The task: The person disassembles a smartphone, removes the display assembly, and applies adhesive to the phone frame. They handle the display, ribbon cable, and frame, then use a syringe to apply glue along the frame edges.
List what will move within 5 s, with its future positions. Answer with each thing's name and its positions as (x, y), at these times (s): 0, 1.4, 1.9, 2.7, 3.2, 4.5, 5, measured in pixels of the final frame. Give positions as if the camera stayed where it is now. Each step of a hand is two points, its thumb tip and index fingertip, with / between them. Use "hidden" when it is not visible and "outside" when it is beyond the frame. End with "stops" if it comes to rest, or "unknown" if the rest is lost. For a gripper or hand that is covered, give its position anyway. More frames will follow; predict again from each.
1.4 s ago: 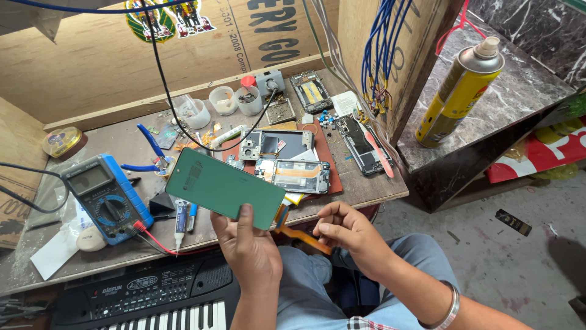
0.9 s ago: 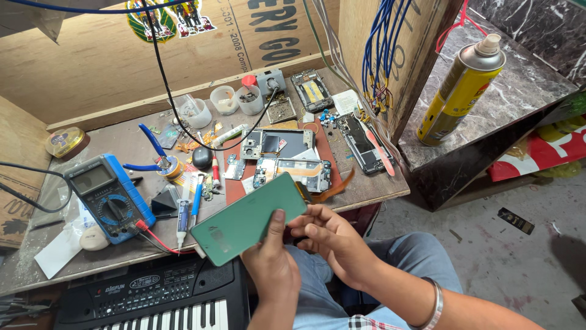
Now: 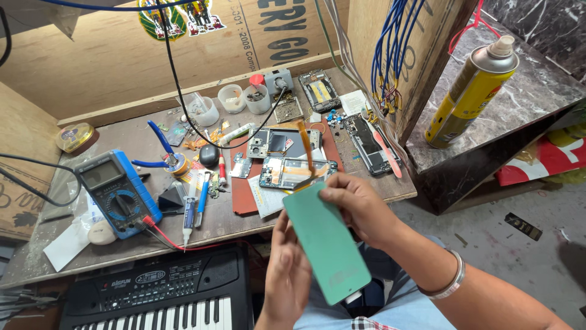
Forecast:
green-backed phone display with orange ribbon cable: (326, 243) (318, 264) (316, 267) (314, 268) (313, 267) (310, 261) (314, 265)
left hand: (281, 251)/(293, 209) (290, 224)/(291, 201) (293, 230)/(290, 202) (296, 232)/(291, 206) (297, 235)/(289, 208) (262, 216)/(307, 198) (267, 218)/(321, 206)
right hand: (326, 189)/(326, 194) (298, 212)/(304, 201) (296, 216)/(302, 207) (295, 214)/(300, 208) (294, 214)/(298, 205) (360, 232)/(361, 219) (351, 238)/(346, 214)

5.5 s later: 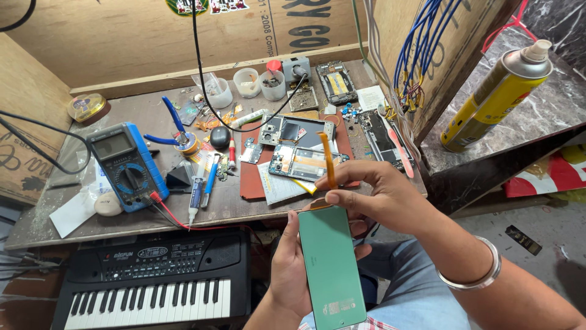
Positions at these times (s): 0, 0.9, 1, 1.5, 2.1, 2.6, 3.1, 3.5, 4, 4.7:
green-backed phone display with orange ribbon cable: (331, 267) (316, 254) (315, 254) (331, 267) (328, 267) (327, 268) (330, 269) (330, 269) (330, 266) (328, 263)
left hand: (288, 212)/(337, 199) (267, 207)/(316, 188) (266, 208)/(311, 188) (287, 211)/(342, 204) (284, 214)/(326, 200) (282, 217)/(320, 205) (284, 220)/(320, 206) (284, 220)/(321, 207) (284, 215)/(327, 207) (283, 214)/(321, 202)
right hand: (330, 199)/(320, 186) (351, 231)/(354, 190) (362, 204)/(366, 184) (330, 202)/(319, 185) (338, 227)/(323, 214) (335, 240)/(327, 230) (339, 248)/(330, 235) (336, 244)/(328, 236) (342, 271)/(338, 225) (390, 283)/(372, 217)

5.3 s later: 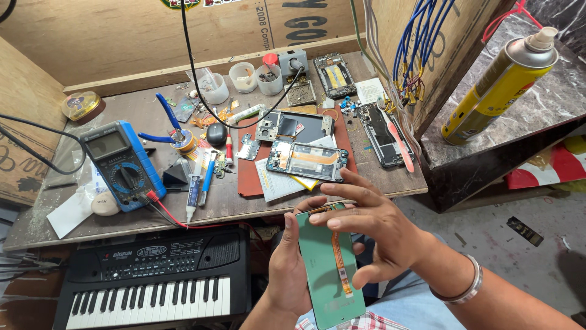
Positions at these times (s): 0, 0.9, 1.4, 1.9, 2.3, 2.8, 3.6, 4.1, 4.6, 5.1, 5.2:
green-backed phone display with orange ribbon cable: (331, 265) (328, 265) (328, 265) (333, 268) (349, 285) (377, 178) (375, 183) (377, 182) stops
phone frame with circuit board and orange flex cable: (307, 160) (307, 160) (307, 160) (307, 160) (307, 160) (307, 160) (308, 160) (309, 160) (310, 161) (302, 170) (295, 174)
left hand: (284, 212)/(327, 199) (283, 212)/(325, 200) (282, 212)/(322, 198) (296, 214)/(332, 199) (330, 219)/(377, 234) (300, 210)/(299, 185) (276, 178)/(294, 129) (275, 176)/(297, 129) (276, 177)/(290, 132) (275, 193)/(262, 152) (267, 200)/(246, 160)
right hand: (358, 290)/(330, 223) (357, 271)/(340, 215) (374, 264)/(362, 219) (354, 223)/(358, 181) (353, 261)/(321, 212) (410, 184)/(393, 162) (393, 201)/(378, 178) (395, 202)/(380, 177) (395, 203)/(383, 176) stops

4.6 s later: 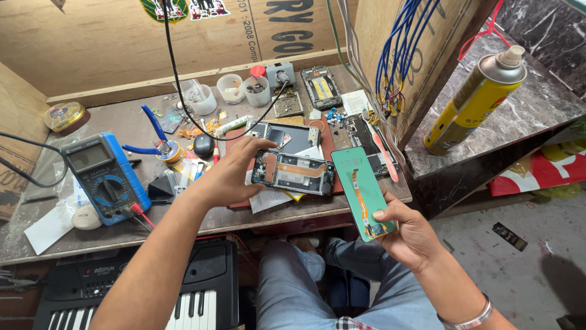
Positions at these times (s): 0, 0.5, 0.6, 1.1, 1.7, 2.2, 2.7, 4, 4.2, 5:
green-backed phone display with orange ribbon cable: (363, 192) (364, 192) (364, 191) (354, 178) (369, 168) (317, 164) (279, 175) (278, 183) (280, 183) (282, 174)
phone frame with circuit board and orange flex cable: (293, 173) (285, 183) (278, 187) (229, 253) (268, 280) (265, 285) (262, 286) (266, 246) (264, 248) (262, 261)
left hand: (260, 190)/(274, 144) (259, 206)/(245, 166) (251, 213)/(229, 173) (184, 280)/(189, 234) (221, 280)/(232, 235) (217, 284)/(229, 239) (216, 283)/(227, 242) (228, 253)/(226, 219) (224, 254)/(224, 219) (223, 265)/(224, 231)
right hand: (378, 215)/(367, 187) (379, 214)/(367, 185) (378, 214)/(368, 185) (366, 202)/(354, 167) (367, 190)/(376, 144) (320, 195)/(322, 142) (289, 197)/(283, 152) (293, 222)/(289, 185) (292, 208)/(290, 170) (295, 197)/(297, 152)

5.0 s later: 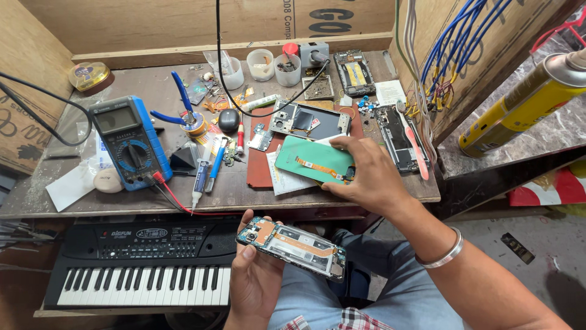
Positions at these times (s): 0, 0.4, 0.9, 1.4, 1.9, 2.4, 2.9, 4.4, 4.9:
green-backed phone display with orange ribbon cable: (316, 161) (362, 140) (358, 135) (275, 152) (243, 127) (232, 123) (231, 122) (235, 133) (235, 133)
phone frame with circuit board and orange flex cable: (291, 248) (298, 257) (304, 260) (285, 262) (275, 266) (267, 264) (267, 262) (313, 200) (305, 203)
left hand: (251, 247)/(250, 212) (258, 253)/(257, 218) (263, 256)/(262, 219) (241, 261)/(243, 223) (229, 266)/(231, 227) (221, 264)/(223, 227) (222, 263)/(224, 226) (262, 210)/(284, 157) (261, 190)/(291, 146)
right hand: (326, 186)/(335, 141) (358, 167)/(387, 134) (352, 163)/(383, 133) (275, 180)/(293, 141) (237, 148)/(254, 115) (221, 148)/(242, 115) (219, 153)/(244, 116) (365, 222)/(355, 213) (370, 224)/(357, 221)

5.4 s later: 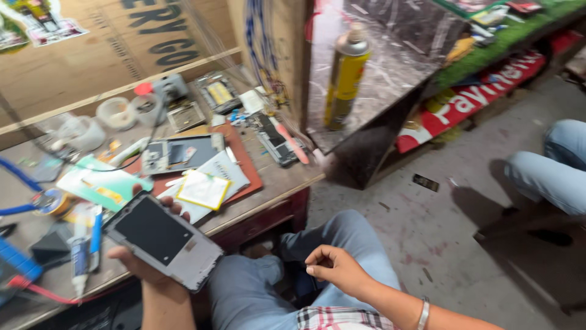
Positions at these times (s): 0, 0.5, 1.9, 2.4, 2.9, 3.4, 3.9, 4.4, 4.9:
phone frame with circuit board and orange flex cable: (163, 241) (160, 245) (407, 102) (409, 109) (450, 86) (386, 148) (208, 225) (162, 228) (171, 216)
small white glue tube: hidden hidden hidden outside (506, 57) (410, 131) (271, 180) (252, 159) (261, 152)
left hand: (105, 255)/(140, 193) (103, 260)/(131, 199) (390, 89)/(389, 89) (393, 92)/(401, 106) (440, 83)/(431, 74) (389, 151)/(354, 117) (160, 223)/(187, 177) (95, 231)/(138, 170) (116, 219)/(155, 178)
right hand: (307, 267)/(306, 262) (336, 290)/(335, 285) outside outside (521, 62)/(515, 63) (413, 150)/(404, 117) (265, 168)/(262, 167) (248, 151)/(250, 152) (258, 140)/(260, 147)

